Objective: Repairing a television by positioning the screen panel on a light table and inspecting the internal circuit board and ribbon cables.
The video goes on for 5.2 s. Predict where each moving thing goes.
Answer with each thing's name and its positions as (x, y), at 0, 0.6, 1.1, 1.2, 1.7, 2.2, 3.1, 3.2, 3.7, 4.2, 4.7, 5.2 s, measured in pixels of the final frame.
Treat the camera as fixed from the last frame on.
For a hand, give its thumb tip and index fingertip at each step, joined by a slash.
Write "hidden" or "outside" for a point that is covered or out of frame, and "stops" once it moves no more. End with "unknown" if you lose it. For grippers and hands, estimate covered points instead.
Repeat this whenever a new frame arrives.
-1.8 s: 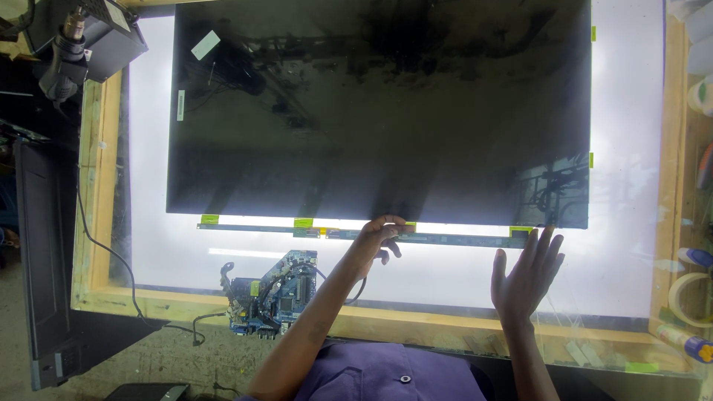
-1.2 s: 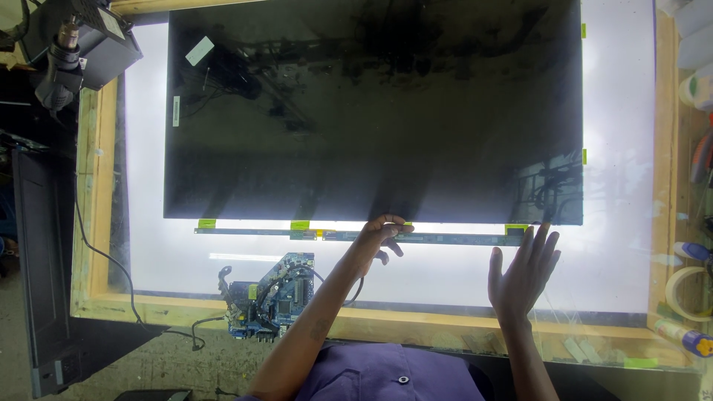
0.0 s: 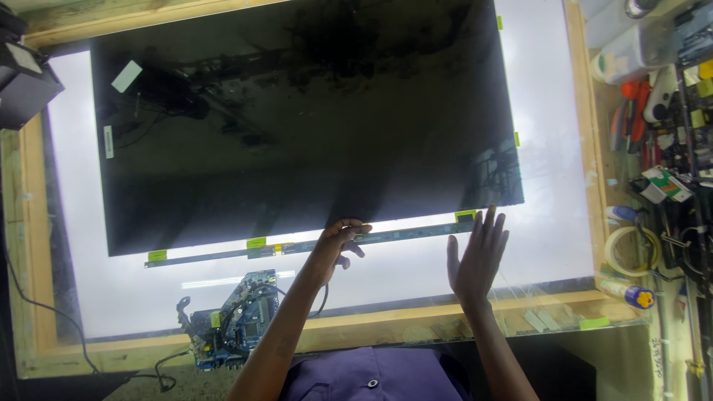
left hand: (352, 232)/(360, 224) (354, 233)/(362, 224) (359, 238)/(366, 230) (366, 245)/(373, 237) (390, 273)/(394, 278) stops

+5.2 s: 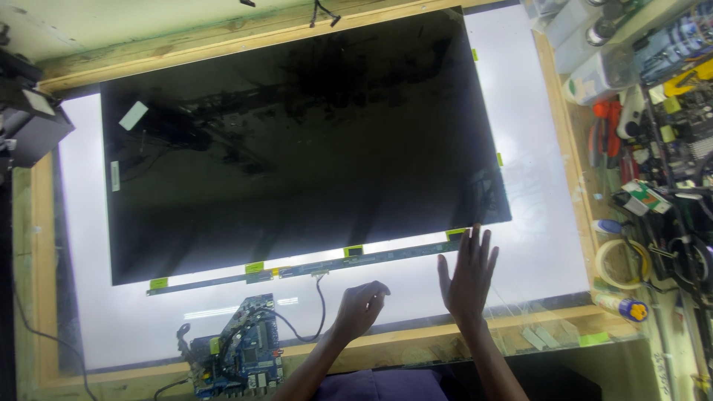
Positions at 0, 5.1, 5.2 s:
left hand: (380, 292)/(386, 297) (364, 275)/(371, 274) (361, 279)/(370, 282)

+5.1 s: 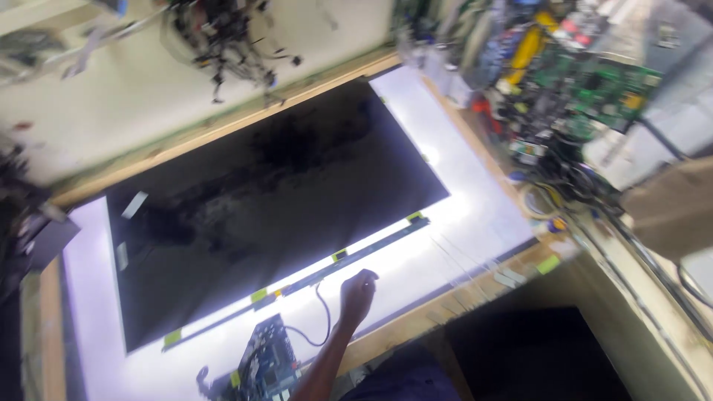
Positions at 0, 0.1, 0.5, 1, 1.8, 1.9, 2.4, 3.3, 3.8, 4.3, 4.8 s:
left hand: (369, 279)/(375, 277) (368, 282)/(376, 281) (367, 276)/(376, 276) (368, 275)/(372, 277) (364, 305)/(359, 301) (364, 306)/(358, 303) (363, 307)/(355, 305) (371, 299)/(355, 294) (370, 293)/(359, 290) (370, 295)/(361, 294) (370, 295)/(362, 295)

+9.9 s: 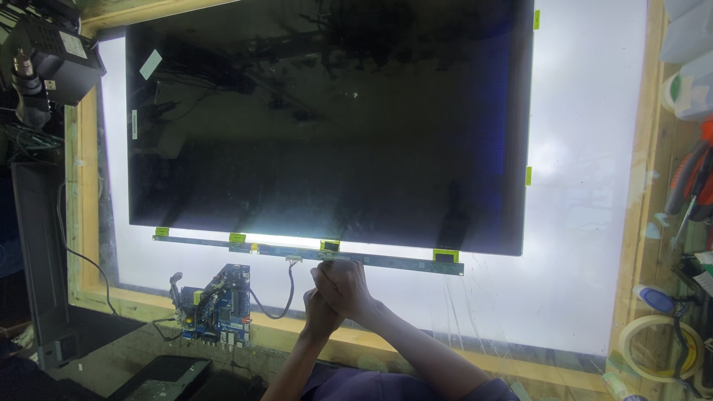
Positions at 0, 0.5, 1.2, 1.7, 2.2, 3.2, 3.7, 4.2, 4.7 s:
left hand: (346, 292)/(336, 282) (346, 291)/(337, 283) (346, 291)/(335, 279) (347, 292)/(337, 282) (344, 289)/(339, 282) (333, 285)/(335, 292) (315, 287)/(319, 291) (327, 284)/(329, 282) (327, 284)/(330, 281)
right hand: (318, 270)/(335, 287) (317, 269)/(334, 285) (318, 269)/(335, 286) (315, 269)/(332, 286) (314, 269)/(329, 285) (346, 285)/(346, 304) (332, 281)/(343, 305) (330, 281)/(339, 305) (329, 280)/(337, 304)

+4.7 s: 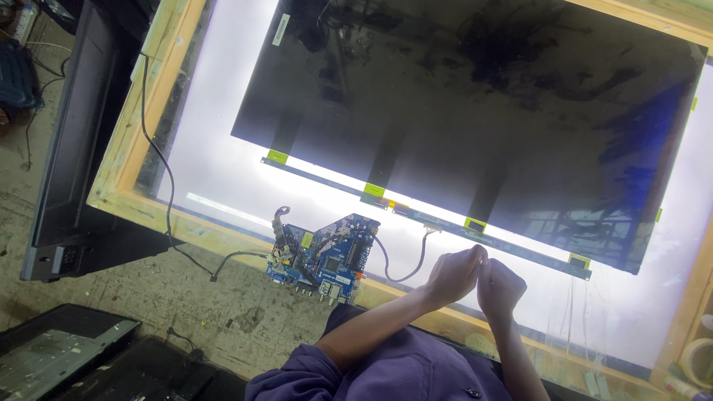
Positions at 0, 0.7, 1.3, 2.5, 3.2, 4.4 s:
right hand: (489, 257)/(486, 281) (488, 258)/(487, 282) (491, 254)/(487, 284) (490, 255)/(488, 282) (488, 261)/(491, 281) (630, 258)/(668, 241)

